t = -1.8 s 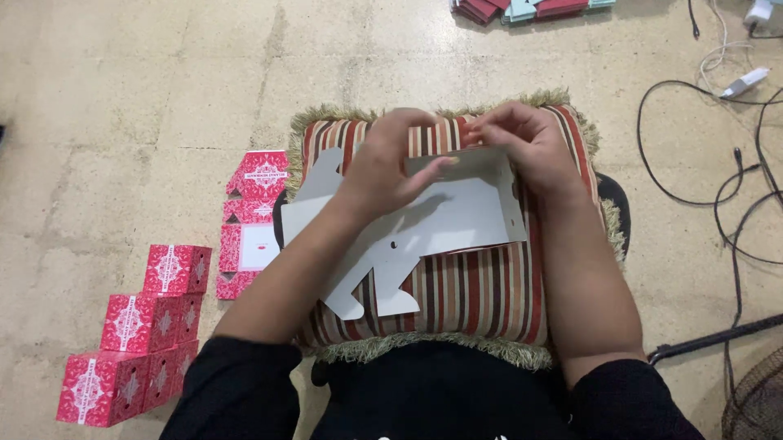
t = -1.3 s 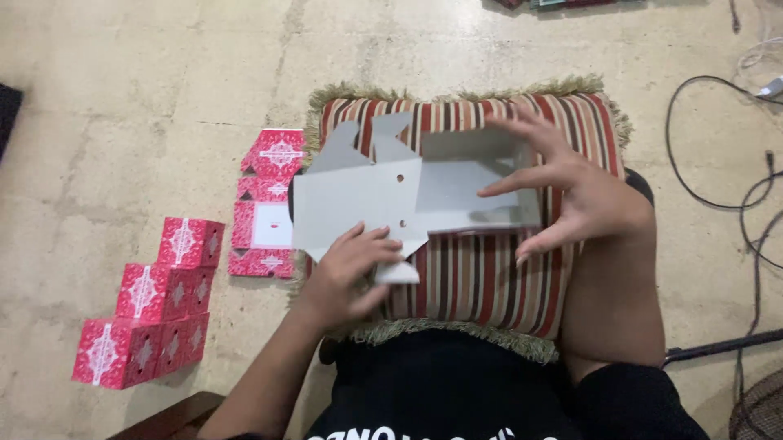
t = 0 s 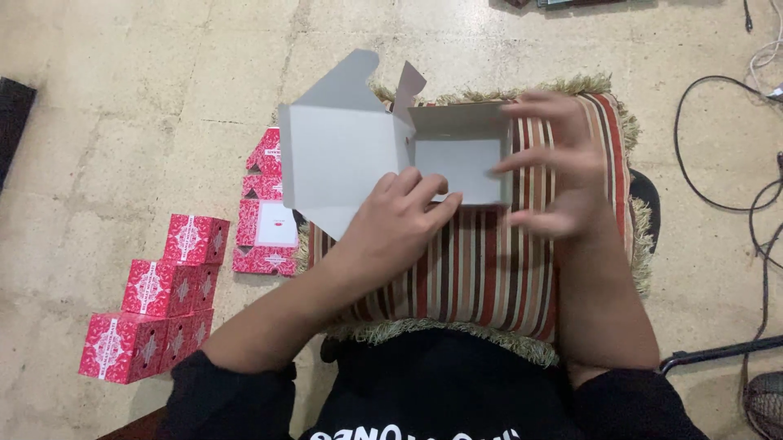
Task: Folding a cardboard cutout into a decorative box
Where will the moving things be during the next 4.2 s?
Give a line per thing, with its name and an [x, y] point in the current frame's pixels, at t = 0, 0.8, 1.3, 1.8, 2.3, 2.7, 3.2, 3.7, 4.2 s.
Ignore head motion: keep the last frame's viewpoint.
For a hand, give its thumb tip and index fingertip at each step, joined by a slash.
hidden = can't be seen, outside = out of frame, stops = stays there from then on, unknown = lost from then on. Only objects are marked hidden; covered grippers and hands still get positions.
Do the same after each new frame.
pink patterned cardboard box: [422, 159] [461, 182] [426, 144] [443, 125] [452, 116] [452, 115] [460, 117] [450, 118] [445, 126]
left hand: [433, 211]/[454, 194] [386, 194]/[402, 158] [433, 203]/[436, 182] [447, 176]/[453, 166] [438, 171]/[437, 179] [445, 166]/[442, 172] [445, 165]/[443, 166] [450, 179]/[454, 163] [490, 207]/[476, 150]
right hand: [507, 222]/[494, 172] [527, 180]/[522, 163] [511, 195]/[506, 194] [484, 203]/[490, 201] [490, 151]/[491, 139] [466, 158]/[465, 145] [469, 153]/[469, 143] [464, 171]/[455, 150] [466, 232]/[472, 141]

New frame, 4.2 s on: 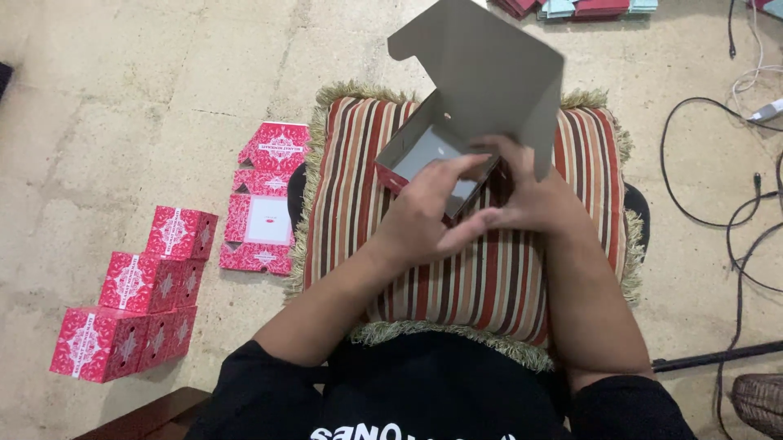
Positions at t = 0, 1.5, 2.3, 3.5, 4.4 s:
pink patterned cardboard box: [455, 132] [498, 158] [494, 95] [465, 109] [465, 93]
left hand: [498, 215]/[487, 158] [421, 143]/[406, 128] [418, 137]/[410, 136] [426, 138]/[409, 141] [438, 179]/[395, 118]
right hand: [469, 238]/[478, 149] [614, 134]/[513, 101] [501, 153]/[556, 80] [473, 175]/[536, 73] [457, 193]/[536, 85]

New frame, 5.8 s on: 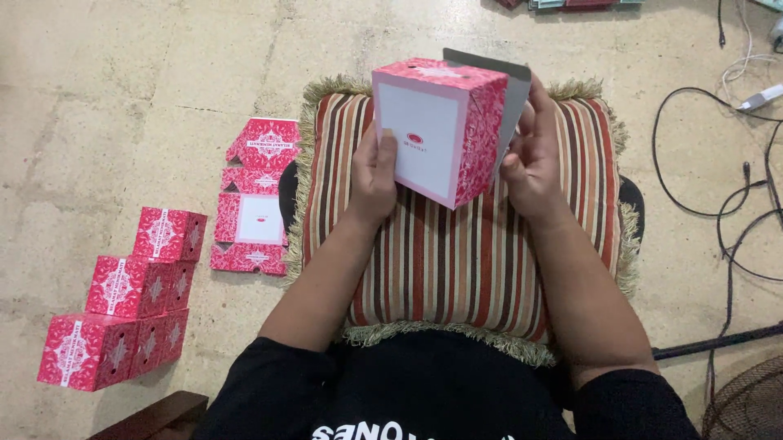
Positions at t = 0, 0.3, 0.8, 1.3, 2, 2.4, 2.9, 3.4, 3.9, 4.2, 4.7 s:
pink patterned cardboard box: [443, 128] [448, 129] [444, 130] [442, 128] [441, 124] [434, 136] [421, 130] [452, 129] [473, 127] [463, 127] [466, 155]
left hand: [389, 137]/[406, 117] [391, 140]/[406, 117] [405, 149]/[405, 136] [429, 162]/[402, 143] [438, 173]/[377, 104] [410, 166]/[379, 99] [372, 152]/[378, 126] [379, 180]/[364, 99] [424, 171]/[390, 103] [419, 203]/[389, 103] [431, 223]/[387, 111]
right hand: [509, 157]/[529, 75] [515, 134]/[550, 71] [477, 164]/[520, 99] [508, 137]/[546, 95] [460, 202]/[510, 89] [468, 216]/[514, 98] [504, 169]/[509, 85] [478, 166]/[497, 92] [516, 147]/[506, 107] [490, 178]/[521, 81] [493, 210]/[536, 93]

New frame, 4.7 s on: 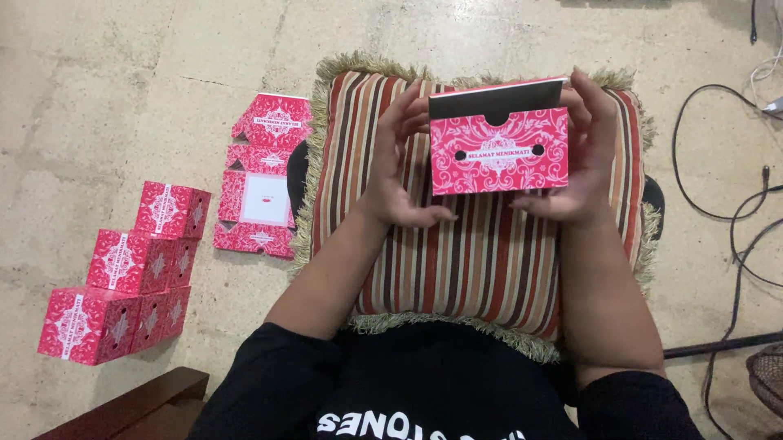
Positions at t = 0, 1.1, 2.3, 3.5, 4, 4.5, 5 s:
pink patterned cardboard box: [499, 144] [493, 189] [103, 197] [138, 210] [147, 213] stops
pink patterned cardboard cutout: [261, 176] [261, 176] [261, 176] [261, 176] [261, 176] [262, 187] [228, 185]
left hand: [451, 215]/[413, 92] [459, 242]/[423, 155] [116, 210]/[32, 201] [158, 238]/[139, 205] [254, 234]/[210, 233] [249, 249]/[247, 260] [202, 223]/[202, 229]
right hand: [517, 204]/[577, 80] [504, 243]/[567, 147] unknown

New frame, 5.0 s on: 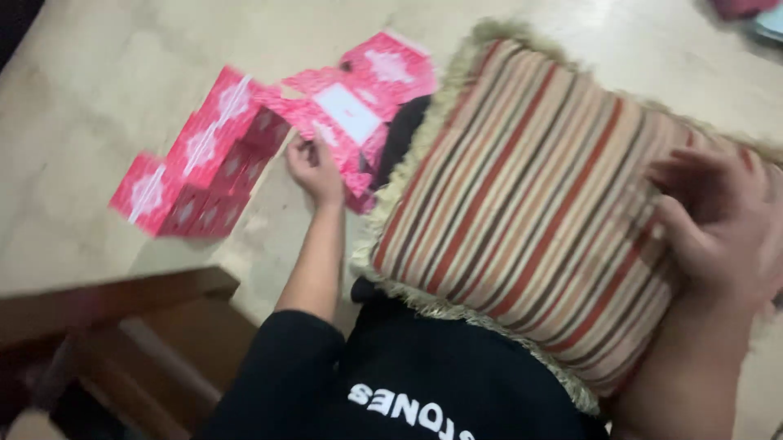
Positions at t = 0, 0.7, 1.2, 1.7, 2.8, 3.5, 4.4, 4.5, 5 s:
pink patterned cardboard cutout: [349, 108] [614, 187] [659, 210] [669, 254] [621, 244] [607, 243] [605, 248] [612, 250] [616, 247]
left hand: [315, 134]/[310, 140] [531, 263]/[546, 263] [531, 211]/[549, 227] [633, 273]/[645, 186] [581, 250]/[562, 150] [584, 270]/[619, 178] [574, 182]/[547, 85] [584, 259]/[594, 157] [564, 274]/[582, 174]
right hand: [655, 197]/[680, 159] outside [662, 303]/[692, 240] [520, 341]/[595, 278] [618, 304]/[672, 236] [608, 308]/[667, 237] [617, 313]/[670, 243] stops

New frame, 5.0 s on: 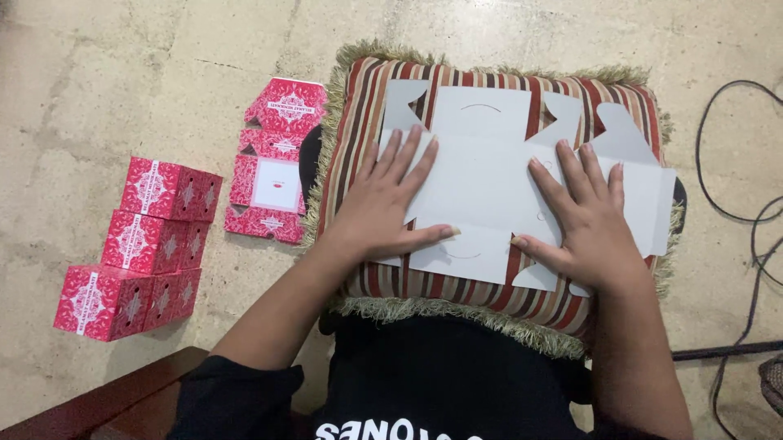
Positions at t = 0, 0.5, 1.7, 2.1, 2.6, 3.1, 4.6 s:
pink patterned cardboard cutout: [508, 186] [505, 184] [542, 207] [544, 230] [540, 226] [574, 194] [564, 183]
left hand: [455, 230]/[434, 140] [401, 163]/[372, 115] [495, 179]/[520, 168] [640, 200]/[594, 188] [647, 228]/[633, 185] [574, 256]/[593, 188] [567, 229]/[551, 133]
right hand: [519, 242]/[532, 166] [519, 242]/[533, 164] [536, 255]/[560, 164] [621, 225]/[592, 207] [633, 231]/[660, 186] [625, 225]/[618, 198] [569, 188]/[582, 138]

